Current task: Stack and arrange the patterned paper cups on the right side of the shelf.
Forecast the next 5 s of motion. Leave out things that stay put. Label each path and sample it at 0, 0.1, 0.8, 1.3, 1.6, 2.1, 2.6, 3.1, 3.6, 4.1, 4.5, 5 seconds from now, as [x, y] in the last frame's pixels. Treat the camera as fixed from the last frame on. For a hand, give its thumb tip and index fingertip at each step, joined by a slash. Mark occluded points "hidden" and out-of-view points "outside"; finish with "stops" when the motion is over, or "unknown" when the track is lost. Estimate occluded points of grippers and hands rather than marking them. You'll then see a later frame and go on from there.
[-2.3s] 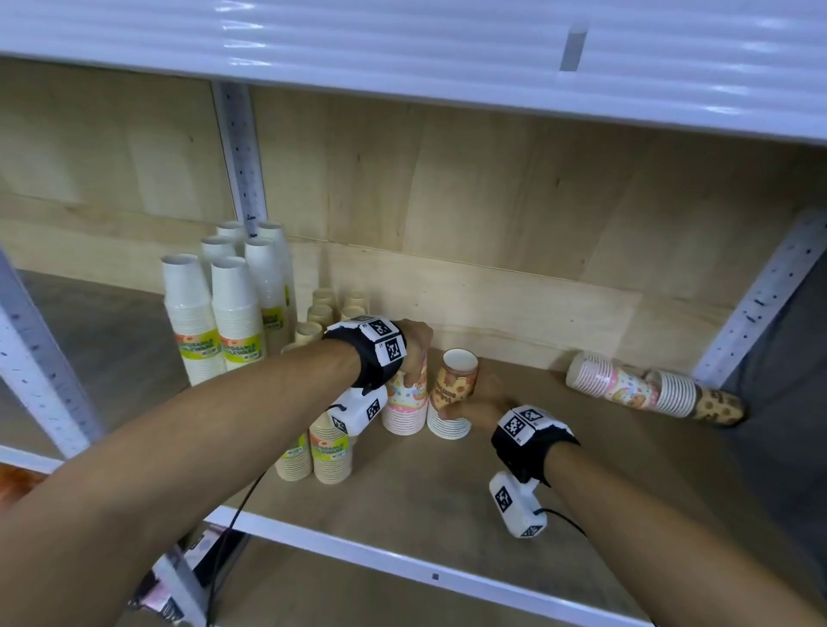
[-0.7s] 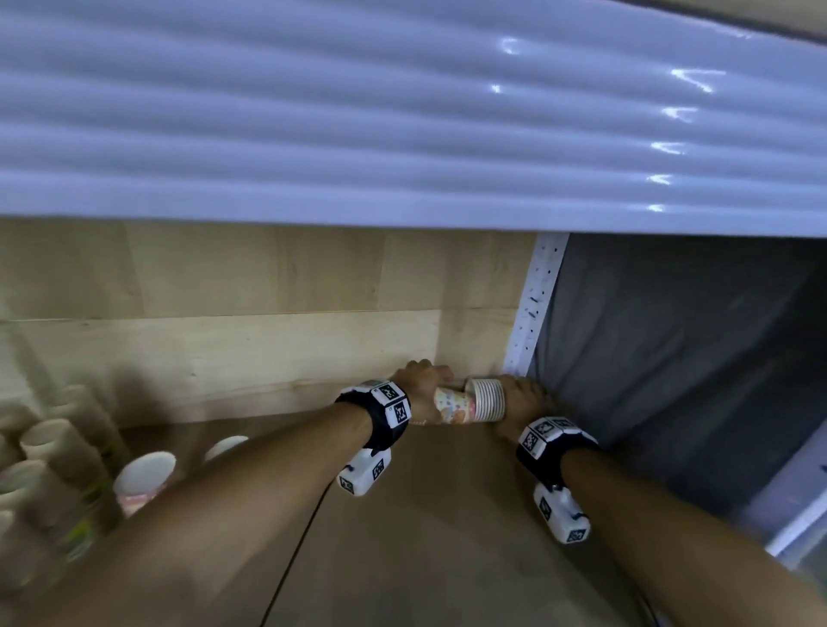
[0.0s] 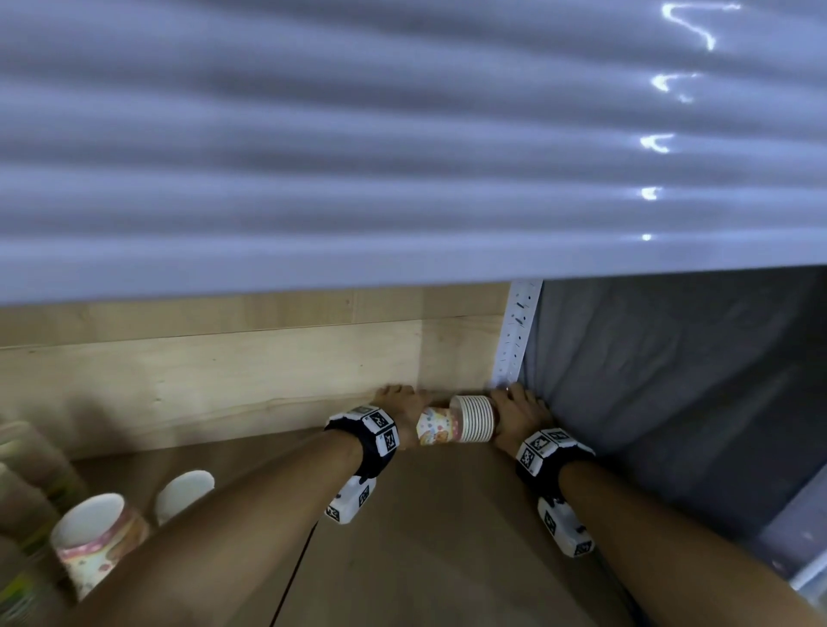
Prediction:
pink patterned paper cup stack: [434, 425] [433, 426] [391, 414] [369, 454] [357, 480] [351, 489] [339, 513] [344, 510] [353, 440] [360, 422] [363, 421] [352, 431]
brown patterned paper cup stack: [483, 419] [482, 419] [456, 412] [423, 458] [404, 492] [399, 504] [397, 517] [408, 501] [409, 435] [412, 413] stops
left hand: [421, 437]/[430, 396] [424, 440]/[430, 399] [392, 443]/[391, 383] [394, 467]/[378, 415] [387, 490]/[375, 428] [380, 495]/[367, 431] [390, 446]/[381, 401] [382, 448]/[378, 410] [383, 401]/[381, 364] [384, 383]/[381, 357] [387, 385]/[384, 367] [348, 371]/[342, 350]
right hand: [492, 421]/[493, 385] [490, 426]/[489, 391] [465, 431]/[476, 389] [438, 427]/[446, 392] [419, 462]/[425, 417] [405, 478]/[418, 427] [391, 436]/[424, 416] [419, 432]/[429, 419] [414, 388]/[417, 373] [397, 375]/[407, 371] [405, 380]/[406, 379] [374, 366]/[390, 346]

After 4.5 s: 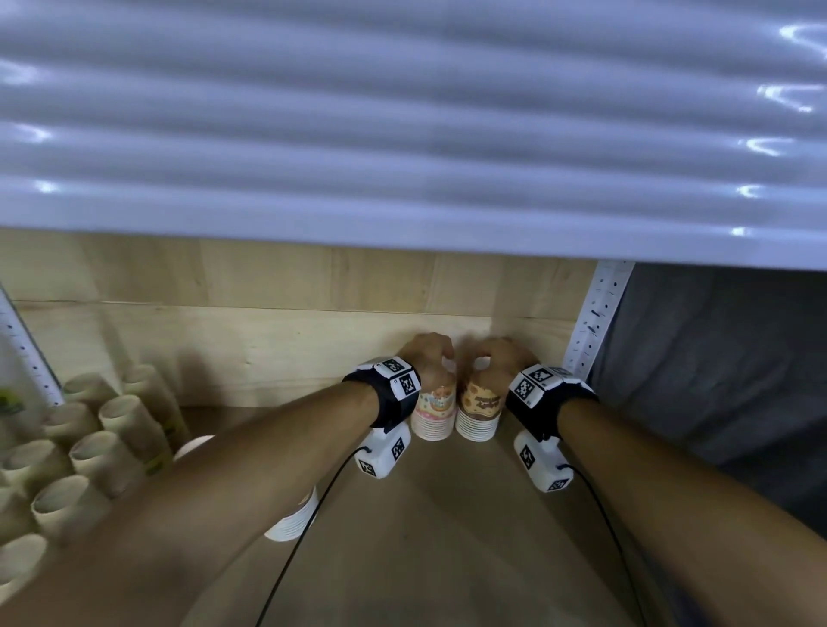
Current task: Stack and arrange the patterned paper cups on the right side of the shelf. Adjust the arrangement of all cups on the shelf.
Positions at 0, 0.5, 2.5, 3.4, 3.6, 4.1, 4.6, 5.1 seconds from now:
pink patterned paper cup stack: [194, 447] [194, 447] [255, 506] [438, 465] [444, 464] [447, 464] [450, 470] [407, 506]
brown patterned paper cup stack: [293, 516] [293, 516] [327, 500] [505, 475] [503, 470] [504, 470] [505, 472] [473, 514]
left hand: [453, 377]/[451, 359] [421, 358]/[416, 338] [274, 439]/[280, 417] [444, 418]/[458, 393] [449, 424]/[461, 399] [451, 416]/[458, 406] [458, 415]/[460, 409] [437, 400]/[440, 366]
right hand: [471, 374]/[472, 373] [446, 356]/[460, 339] [312, 437]/[334, 422] [489, 414]/[489, 407] [492, 412]/[488, 400] [487, 412]/[480, 403] [487, 410]/[476, 400] [464, 392]/[468, 374]

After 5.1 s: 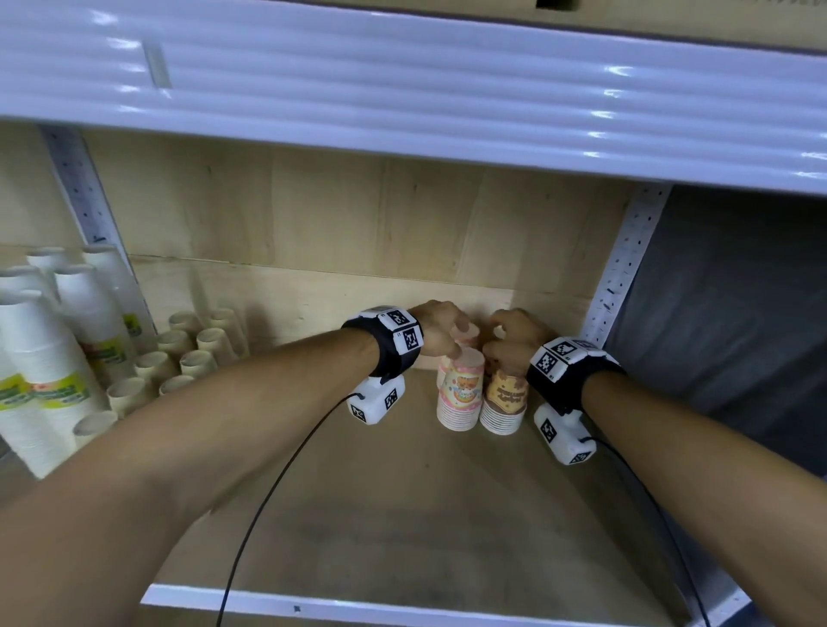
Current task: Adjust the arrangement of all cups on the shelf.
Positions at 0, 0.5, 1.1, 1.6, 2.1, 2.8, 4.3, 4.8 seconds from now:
tan paper cup stack with label: hidden [110, 491] [110, 491] [94, 499] [91, 509] [233, 395] [317, 337] [296, 335]
tan paper cup stack with label: [170, 487] [170, 487] [170, 487] [152, 490] [148, 500] [294, 399] [344, 338] [330, 335]
left hand: [460, 350]/[464, 324] [337, 324]/[339, 301] [96, 397]/[118, 381] [102, 453]/[123, 421] [111, 444]/[138, 417] [252, 352]/[265, 339] [337, 307]/[337, 303] [314, 300]/[315, 278]
right hand: [483, 345]/[488, 333] [357, 326]/[362, 294] [127, 405]/[143, 387] [128, 442]/[143, 420] [141, 440]/[153, 424] [307, 352]/[310, 340] [360, 310]/[362, 314] [341, 301]/[344, 286]

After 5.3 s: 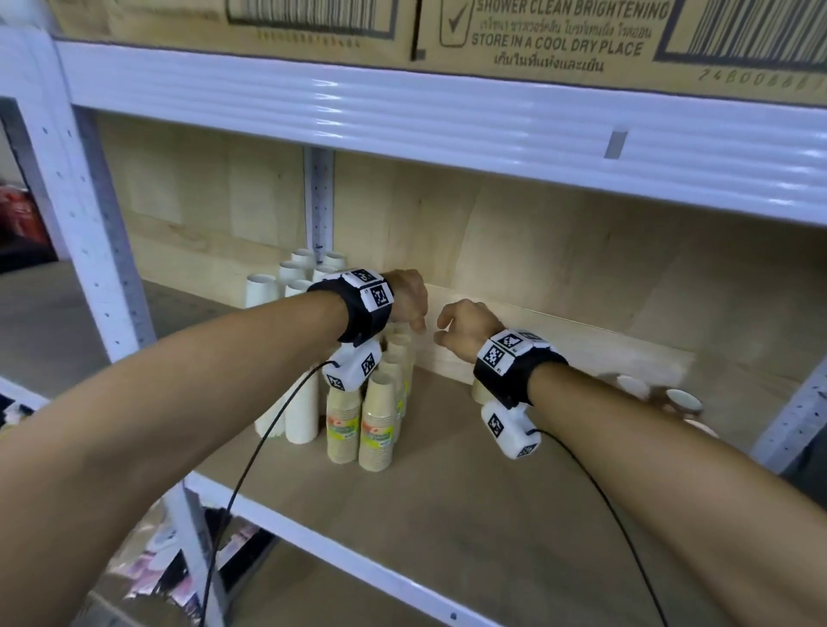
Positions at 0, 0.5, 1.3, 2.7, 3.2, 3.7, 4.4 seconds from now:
tan paper cup stack with label: [342, 421] [342, 421] [336, 425] [493, 375] [495, 378] [495, 376] [493, 368]
tan paper cup stack with label: [377, 423] [377, 423] [372, 432] [546, 386] [549, 377] [546, 369] [546, 369]
left hand: [422, 328]/[418, 315] [351, 368]/[353, 361] [351, 388]/[359, 380] [501, 347]/[508, 341] [501, 353]/[506, 349] [503, 354]/[512, 343] [443, 323]/[445, 304]
right hand: [435, 337]/[435, 330] [364, 378]/[375, 368] [370, 392]/[373, 378] [549, 354]/[553, 353] [551, 356]/[550, 348] [560, 346]/[566, 349] [476, 317]/[477, 304]

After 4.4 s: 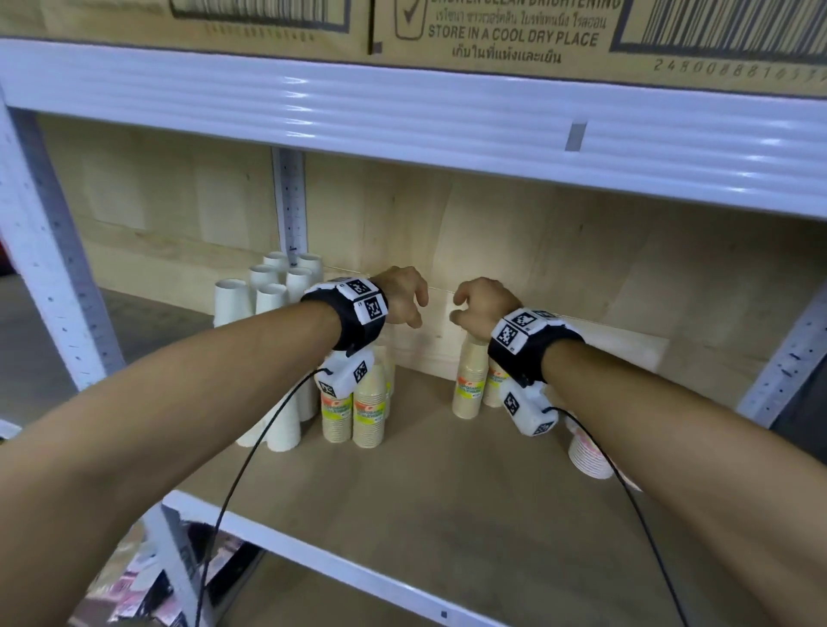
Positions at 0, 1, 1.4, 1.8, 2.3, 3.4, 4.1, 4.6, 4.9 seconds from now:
tan paper cup stack with label: [336, 408] [328, 406] [326, 407] [340, 409] [428, 402] [505, 377] [507, 374] [482, 360] [482, 360]
tan paper cup stack with label: [370, 408] [362, 409] [361, 410] [378, 412] [472, 408] [530, 393] [529, 393] [529, 384] [529, 378]
left hand: [421, 321]/[423, 302] [350, 353]/[351, 341] [345, 357]/[349, 348] [359, 367]/[364, 355] [446, 362]/[453, 350] [512, 356]/[516, 349] [513, 346]/[518, 337] [437, 320]/[440, 298] [374, 321]/[379, 302]
right hand: [454, 313]/[454, 300] [361, 367]/[369, 362] [363, 367]/[369, 362] [379, 368]/[380, 360] [474, 366]/[477, 355] [527, 358]/[527, 359] [527, 344]/[533, 351] [466, 317]/[472, 309] [411, 324]/[416, 315]

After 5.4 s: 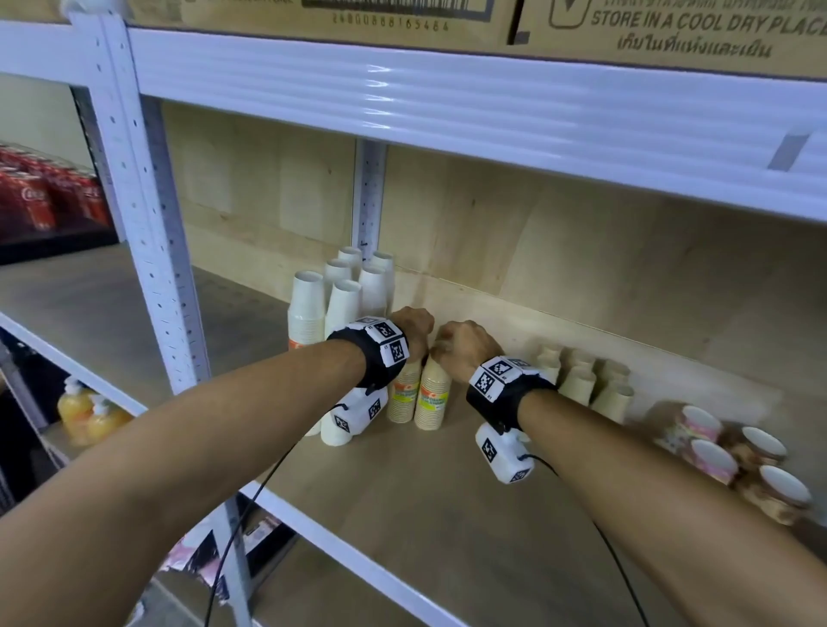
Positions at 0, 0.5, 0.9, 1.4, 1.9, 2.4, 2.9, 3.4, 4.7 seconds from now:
tan paper cup stack with label: [403, 390] [403, 390] [404, 392] [449, 406] [525, 424] [541, 430] [540, 427] [529, 430] [529, 430]
tan paper cup stack with label: [433, 394] [431, 394] [433, 396] [482, 416] [555, 439] [569, 442] [570, 440] [553, 449] [553, 449]
left hand: [419, 341]/[421, 338] [418, 339]/[416, 347] [418, 344]/[422, 346] [460, 354]/[473, 344] [535, 371]/[545, 366] [548, 387]/[556, 384] [552, 385]/[560, 374] [489, 331]/[497, 311] [423, 334]/[430, 325]
right hand: [440, 347]/[441, 352] [436, 347]/[437, 355] [439, 354]/[437, 353] [490, 365]/[493, 354] [556, 386]/[560, 383] [569, 391]/[566, 395] [579, 386]/[581, 379] [522, 346]/[532, 325] [447, 348]/[444, 338]

